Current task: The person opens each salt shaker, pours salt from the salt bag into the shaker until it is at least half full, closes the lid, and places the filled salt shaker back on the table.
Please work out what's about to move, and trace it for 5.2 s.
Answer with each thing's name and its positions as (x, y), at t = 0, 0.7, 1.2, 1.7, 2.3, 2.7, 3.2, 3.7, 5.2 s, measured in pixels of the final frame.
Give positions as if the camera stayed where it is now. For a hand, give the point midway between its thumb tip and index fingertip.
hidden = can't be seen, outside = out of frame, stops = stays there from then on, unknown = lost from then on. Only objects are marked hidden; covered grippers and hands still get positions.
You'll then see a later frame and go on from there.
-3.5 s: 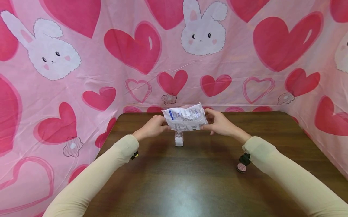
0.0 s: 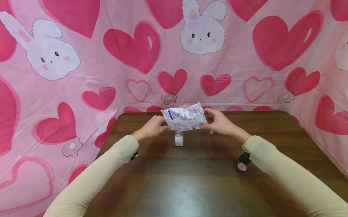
white plastic salt bag: (184, 118) (184, 117) (184, 117) (184, 117) (185, 118) (186, 119) (188, 120) (191, 121) (195, 124)
right hand: (199, 121) (199, 121) (199, 121) (199, 121) (200, 122) (201, 124) (201, 125) (202, 127) (202, 136)

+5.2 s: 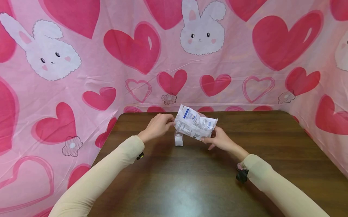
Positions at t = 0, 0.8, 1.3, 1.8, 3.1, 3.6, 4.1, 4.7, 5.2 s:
white plastic salt bag: (195, 124) (196, 127) (197, 129) (198, 130) (200, 131) (203, 133) (206, 133) (209, 134) (213, 135)
left hand: (175, 124) (175, 125) (177, 124) (179, 123) (188, 117) (193, 116) (199, 116) (205, 116) (211, 119)
right hand: (202, 136) (201, 140) (201, 140) (201, 143) (205, 149) (206, 149) (208, 146) (210, 143) (212, 143)

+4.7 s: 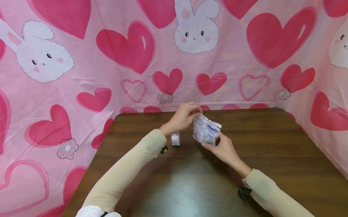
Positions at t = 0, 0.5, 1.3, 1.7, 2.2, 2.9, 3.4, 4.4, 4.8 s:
white plastic salt bag: (206, 131) (210, 133) (216, 134) (217, 134) (219, 131) (223, 132) (230, 130) (239, 130) (241, 131)
left hand: (202, 114) (207, 117) (215, 118) (218, 114) (213, 133) (220, 131) (228, 129) (234, 135) (232, 137)
right hand: (207, 140) (209, 140) (215, 139) (217, 139) (219, 138) (226, 139) (232, 137) (242, 139) (243, 139)

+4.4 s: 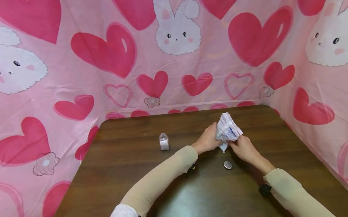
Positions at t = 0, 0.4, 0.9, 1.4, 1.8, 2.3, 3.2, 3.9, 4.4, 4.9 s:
left hand: (222, 135) (221, 137) (220, 137) (221, 137) (222, 137) (222, 137) (222, 134) (212, 142) (197, 156) (186, 159)
right hand: (230, 139) (231, 138) (235, 128) (239, 125) (241, 125) (242, 125) (243, 125) (228, 133) (224, 147) (226, 154)

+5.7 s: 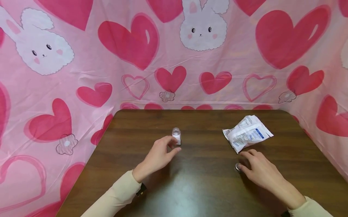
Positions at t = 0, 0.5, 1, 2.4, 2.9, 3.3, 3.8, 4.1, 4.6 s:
round metal shaker lid: (239, 167) (239, 167) (239, 167) (239, 166) (239, 165) (237, 163) (234, 158) (230, 155) (225, 150)
left hand: (179, 148) (170, 137) (176, 135) (178, 135) stops
right hand: (240, 162) (240, 165) (238, 166) (236, 170) (236, 169) (235, 166) (233, 161) (229, 157) (224, 152)

